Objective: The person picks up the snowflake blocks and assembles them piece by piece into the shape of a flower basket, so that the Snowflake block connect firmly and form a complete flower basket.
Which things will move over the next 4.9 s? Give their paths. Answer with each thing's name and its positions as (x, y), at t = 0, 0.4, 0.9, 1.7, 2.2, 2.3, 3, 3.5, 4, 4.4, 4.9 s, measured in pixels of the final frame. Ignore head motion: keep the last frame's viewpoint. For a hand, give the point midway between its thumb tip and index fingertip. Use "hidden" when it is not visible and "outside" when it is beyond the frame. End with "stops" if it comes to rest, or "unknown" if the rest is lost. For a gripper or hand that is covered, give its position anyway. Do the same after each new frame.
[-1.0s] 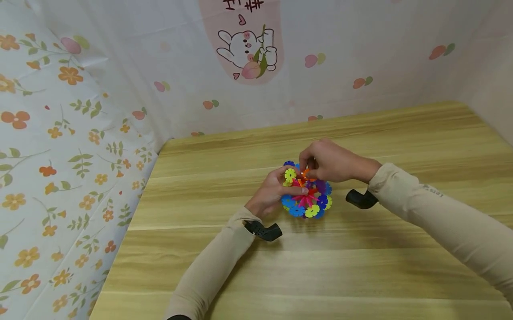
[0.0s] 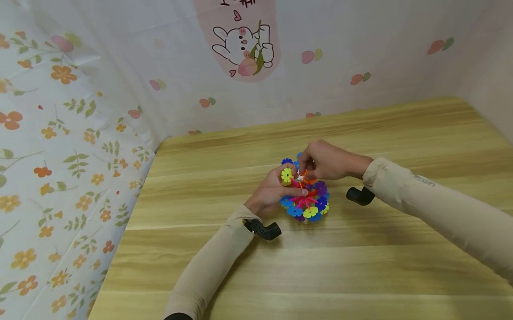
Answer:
multicolored snowflake block basket: (305, 195) (295, 182) (296, 172) (298, 169) stops
orange snowflake block: (307, 177) (299, 162) (295, 152) (299, 148) (301, 146) (299, 147) (296, 146) (293, 148) stops
left hand: (305, 184) (296, 172) (296, 162) (285, 152) (284, 162) (284, 162) (284, 160) (282, 163) (285, 163) stops
right hand: (307, 178) (314, 147) (307, 164) (310, 161) (311, 159) (310, 158) (308, 157) stops

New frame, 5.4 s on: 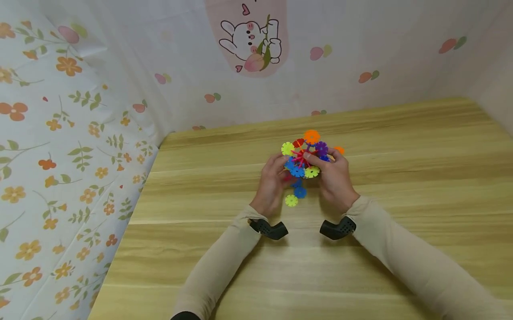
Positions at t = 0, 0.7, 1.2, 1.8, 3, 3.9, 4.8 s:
multicolored snowflake block basket: (305, 157) (292, 156) (283, 168) (292, 180) (302, 184) (304, 186) (306, 185)
orange snowflake block: (312, 137) (301, 137) (297, 154) (311, 177) (321, 179) (319, 180) (325, 179)
orange snowflake block: (339, 150) (339, 150) (339, 149) (336, 151) (315, 164) stops
left hand: (290, 154) (293, 150) (282, 158) (292, 163) (303, 171) stops
right hand: (314, 150) (323, 150) (340, 149) (340, 154) (313, 164) (311, 160) (314, 164)

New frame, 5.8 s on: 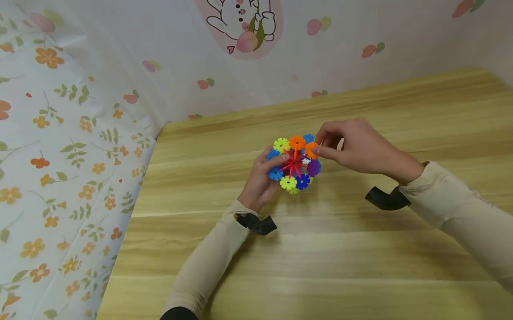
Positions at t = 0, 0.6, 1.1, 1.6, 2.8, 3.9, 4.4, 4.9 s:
multicolored snowflake block basket: (294, 164) (299, 164) (299, 161) (301, 160) (303, 160) (310, 163) (314, 162) (325, 159)
orange snowflake block: (312, 151) (321, 148) (323, 147) (326, 142) (322, 144) (325, 148) (329, 150) (342, 144)
orange snowflake block: (297, 143) (304, 146) (305, 145) (307, 145) (305, 139) (310, 143) (316, 144) (327, 139)
left hand: (290, 149) (290, 147) (290, 146) (292, 146) (293, 143) (300, 154) (302, 158) (311, 149)
right hand: (318, 150) (328, 148) (330, 148) (332, 142) (327, 146) (326, 146) (332, 146) (340, 145)

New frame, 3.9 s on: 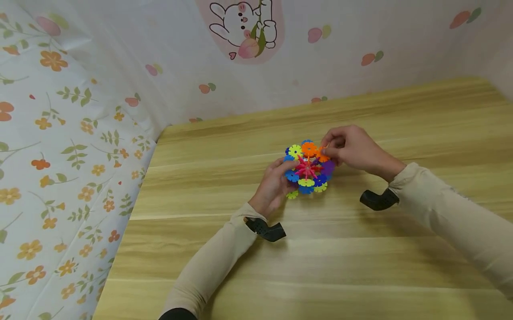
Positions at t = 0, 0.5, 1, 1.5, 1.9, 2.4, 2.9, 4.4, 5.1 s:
multicolored snowflake block basket: (309, 169) (313, 168) (324, 165) (360, 148) (373, 144) stops
orange snowflake block: (324, 155) (328, 156) (341, 151) (378, 133) (390, 127) (390, 126) (387, 131) stops
orange snowflake block: (309, 149) (316, 150) (327, 145) (364, 129) (374, 125) stops
yellow snowflake block: (293, 194) (293, 194) (293, 194) (293, 194) (293, 194) (289, 195) (285, 183) (284, 169) (287, 167)
light blue snowflake block: hidden hidden hidden (301, 185) (301, 185) (301, 185) (301, 185) (300, 181) (300, 164)
left hand: (299, 159) (301, 163) (310, 154) (295, 161) (292, 191) (293, 196) (288, 184) (287, 166) (290, 165)
right hand: (325, 152) (332, 152) (339, 151) (379, 133) (383, 130) (384, 122) (397, 103) (301, 183) (303, 167)

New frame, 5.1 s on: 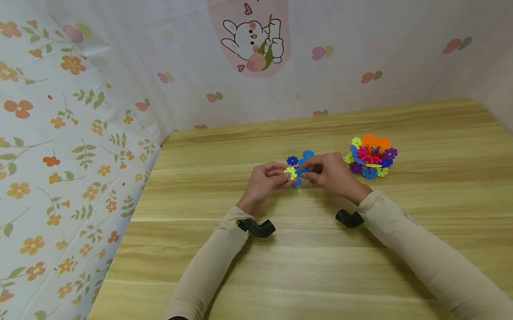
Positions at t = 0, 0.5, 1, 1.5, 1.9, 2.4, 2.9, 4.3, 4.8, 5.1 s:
yellow snowflake block: (290, 173) (290, 166) (291, 168) (281, 167) (284, 170) (283, 166) (282, 168) (281, 169) (283, 167) (278, 168)
light blue snowflake block: (301, 172) (300, 167) (299, 170) (293, 164) (292, 165) (296, 167) (294, 168) (292, 170) (293, 166) (287, 166)
white snowflake block: (306, 174) (306, 174) (306, 174) (306, 174) (306, 173) (310, 164) (307, 165) (304, 166) (303, 162) (296, 162)
left hand: (292, 172) (292, 167) (293, 170) (284, 169) (285, 174) (290, 167) (289, 170) (289, 171) (303, 168) (300, 164)
right hand: (304, 174) (305, 165) (304, 167) (305, 174) (306, 177) (313, 165) (309, 165) (305, 168) (305, 163) (311, 161)

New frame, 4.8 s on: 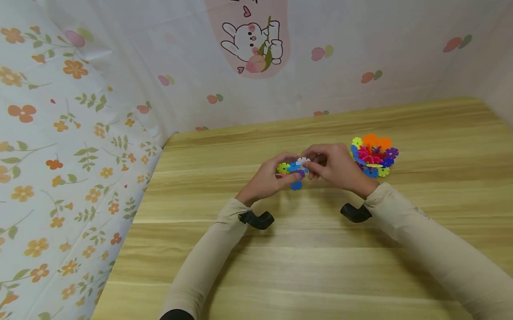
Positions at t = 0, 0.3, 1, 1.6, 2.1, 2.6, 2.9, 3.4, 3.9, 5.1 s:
yellow snowflake block: (283, 168) (278, 169) (277, 165) hidden hidden (276, 179) hidden hidden hidden hidden
white snowflake block: (303, 163) (296, 162) (293, 161) (292, 160) (291, 165) (287, 165) (282, 163) (280, 164) (276, 165) (277, 169)
light blue snowflake block: hidden (307, 167) (311, 170) (302, 163) (301, 166) (297, 166) (293, 164) (292, 164) (288, 163) (287, 169)
purple snowflake block: (301, 174) (301, 174) (301, 174) (301, 174) (301, 174) (301, 174) (301, 174) (299, 174) (302, 163) (297, 166)
left hand: (303, 169) (300, 164) (298, 161) (298, 163) (298, 167) (291, 163) (291, 162) (298, 164) (295, 164) (295, 168)
right hand: (305, 164) (312, 162) (315, 169) (307, 165) (303, 168) (301, 173) (301, 174) (302, 172) (309, 164) (299, 166)

